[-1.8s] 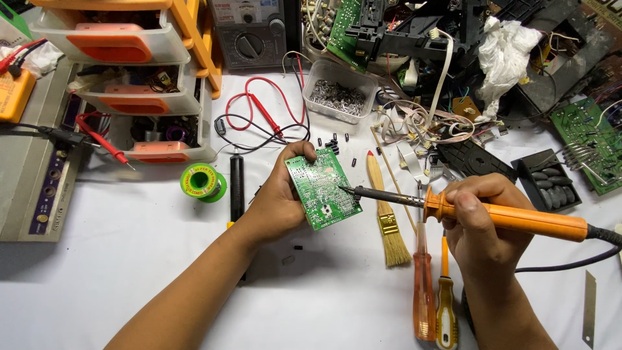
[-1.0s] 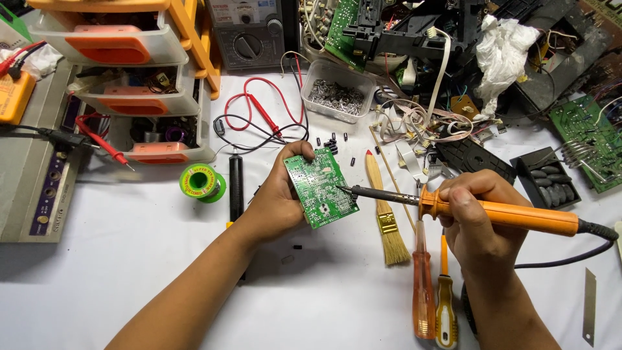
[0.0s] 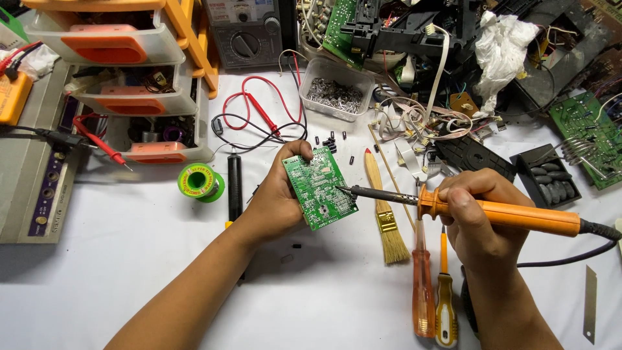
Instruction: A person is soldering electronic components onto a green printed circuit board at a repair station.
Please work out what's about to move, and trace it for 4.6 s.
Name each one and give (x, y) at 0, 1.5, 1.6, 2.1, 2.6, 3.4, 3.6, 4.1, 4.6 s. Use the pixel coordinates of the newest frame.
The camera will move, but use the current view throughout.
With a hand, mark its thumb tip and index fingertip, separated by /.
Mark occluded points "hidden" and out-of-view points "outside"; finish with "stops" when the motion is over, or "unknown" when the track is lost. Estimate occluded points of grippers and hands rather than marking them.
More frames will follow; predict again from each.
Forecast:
small green circuit board: (321, 189) (319, 183) (319, 183) (332, 189) (321, 183) (307, 183) stops
orange soldering iron: (461, 208) (485, 199) (480, 200) (411, 185) (411, 185) (446, 218) (443, 219) stops
left hand: (331, 202)/(314, 160) (327, 194)/(307, 159) (326, 193)/(306, 161) (336, 210)/(319, 161) (310, 172)/(305, 156) (300, 163)/(299, 157) stops
right hand: (457, 192)/(449, 198) (508, 227)/(487, 186) (477, 229)/(468, 193) (367, 217)/(391, 184) (385, 205)/(395, 180) (454, 206)/(436, 210) (449, 206)/(431, 210) (444, 207)/(427, 212) (444, 208)/(429, 214)

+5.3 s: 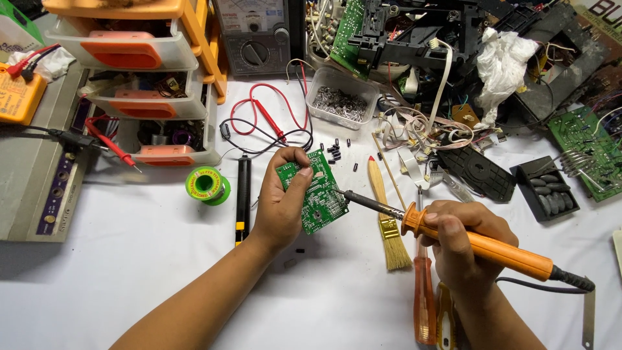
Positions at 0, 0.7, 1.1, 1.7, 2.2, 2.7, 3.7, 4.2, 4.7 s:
right hand: (447, 217)/(432, 222) (446, 217)/(430, 223) (444, 218)/(431, 225) (439, 220)/(430, 230) (437, 218)/(428, 227) (437, 219)/(430, 231) (438, 223)/(429, 233) stops

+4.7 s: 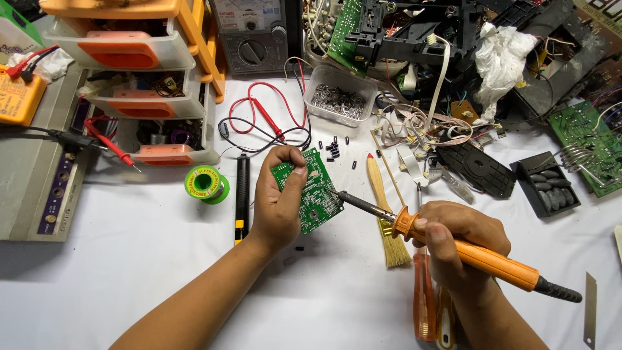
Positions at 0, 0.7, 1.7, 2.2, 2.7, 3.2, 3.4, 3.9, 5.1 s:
small green circuit board: (308, 191) (308, 190) (309, 194) (307, 195) (307, 196) (308, 196) (308, 196) (307, 190) (291, 167)
orange soldering iron: (431, 235) (434, 236) (433, 244) (432, 241) (433, 242) (435, 241) (433, 243) (442, 235) (428, 202)
left hand: (300, 170)/(302, 165) (301, 170)/(302, 165) (301, 175)/(305, 173) (298, 177)/(303, 176) (300, 179)/(305, 177) (301, 178)/(306, 177) (302, 177)/(307, 176) (297, 171)/(299, 165) (275, 148)/(284, 145)
right hand: (434, 222)/(424, 230) (437, 222)/(427, 226) (432, 235)/(421, 239) (436, 229)/(424, 234) (437, 228)/(424, 236) (439, 228)/(426, 234) (437, 230)/(427, 236) (446, 224)/(433, 228) (420, 218)/(418, 198)

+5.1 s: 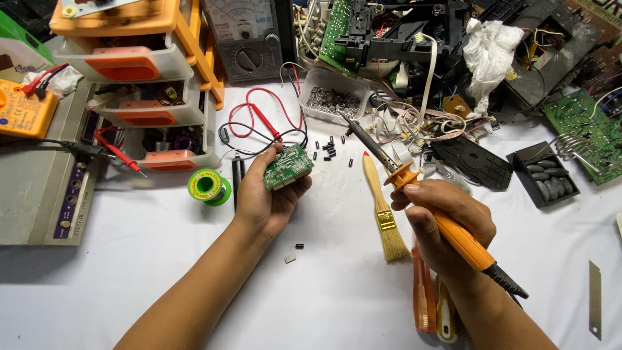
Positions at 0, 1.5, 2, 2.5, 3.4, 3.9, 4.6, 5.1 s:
small green circuit board: (289, 167) (292, 175) (294, 174) (297, 178) (300, 182) stops
orange soldering iron: (416, 192) (415, 218) (415, 217) (413, 219) (416, 222) (413, 226) stops
left hand: (272, 149)/(281, 147) (280, 154)/(285, 140) (281, 154)/(287, 141) (285, 157)/(292, 144) (290, 163)/(299, 147) (293, 167)/(304, 151) stops
right hand: (408, 208)/(406, 190) (422, 223)/(402, 221) (425, 220)/(405, 218) (420, 220)/(401, 219) (422, 214)/(403, 221) (420, 217)/(402, 226) stops

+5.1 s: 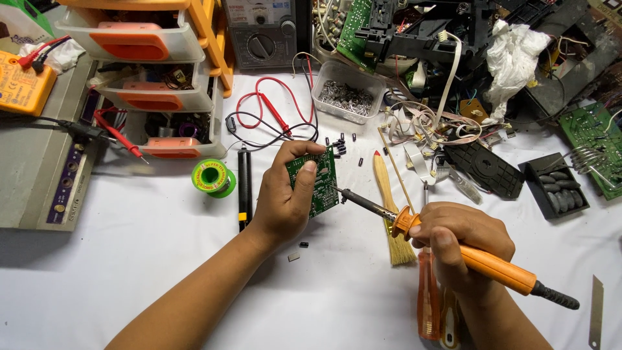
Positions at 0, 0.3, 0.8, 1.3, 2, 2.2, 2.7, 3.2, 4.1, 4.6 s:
small green circuit board: (313, 183) (313, 183) (313, 182) (312, 182) (296, 160) (296, 160) (332, 199) (365, 191) (361, 192) (367, 192)
orange soldering iron: (431, 234) (430, 235) (429, 236) (428, 236) (458, 188) (458, 186) (406, 200) (426, 199) (423, 201) (428, 205)
left hand: (310, 165)/(320, 151) (310, 165)/(319, 152) (310, 166)/(319, 152) (309, 165)/(319, 152) (279, 148)/(290, 139) (282, 148)/(291, 141) (327, 179)/(337, 178) (347, 184)/(347, 181) (369, 206)/(350, 171) (363, 213)/(356, 170)
right hand: (442, 228)/(418, 234) (441, 228)/(417, 233) (439, 230)/(415, 235) (436, 231)/(414, 235) (472, 222)/(466, 191) (468, 219)/(460, 191) (371, 230)/(392, 213) (402, 212)/(418, 215) (397, 209)/(412, 213) (398, 217)/(423, 216)

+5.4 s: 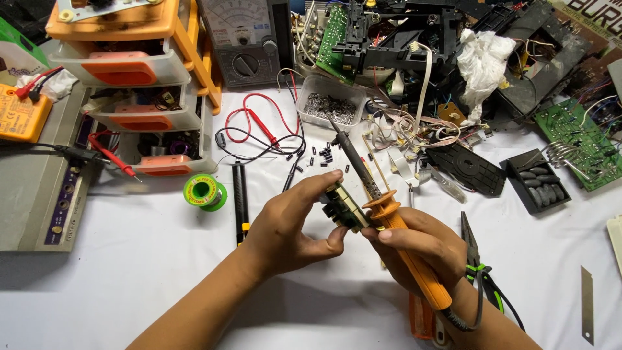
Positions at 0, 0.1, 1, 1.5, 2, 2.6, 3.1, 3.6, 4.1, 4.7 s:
small green circuit board: (346, 207) (344, 208) (342, 218) (304, 192) (302, 183) (302, 124) (308, 139) (316, 146) (318, 153) (321, 159)
orange soldering iron: (389, 215) (389, 216) (388, 224) (467, 204) (466, 198) (594, 83) (460, 148) (435, 170) (434, 173) (431, 177)
left hand: (338, 225)/(334, 179) (337, 227)/(330, 179) (331, 234)/(334, 193) (285, 200)/(292, 164) (291, 205)/(283, 168) (296, 142)/(287, 115) (306, 159)/(293, 137) (315, 167)/(303, 143) (316, 178)/(305, 150) (320, 180)/(308, 160)
right hand: (367, 239)/(384, 230) (369, 242)/(386, 232) (378, 252)/(388, 247) (470, 226)/(477, 202) (488, 207)/(476, 192) outside/(592, 79) (482, 130)/(464, 144) (451, 158)/(436, 167) (452, 160)/(436, 171) (447, 165)/(435, 174)

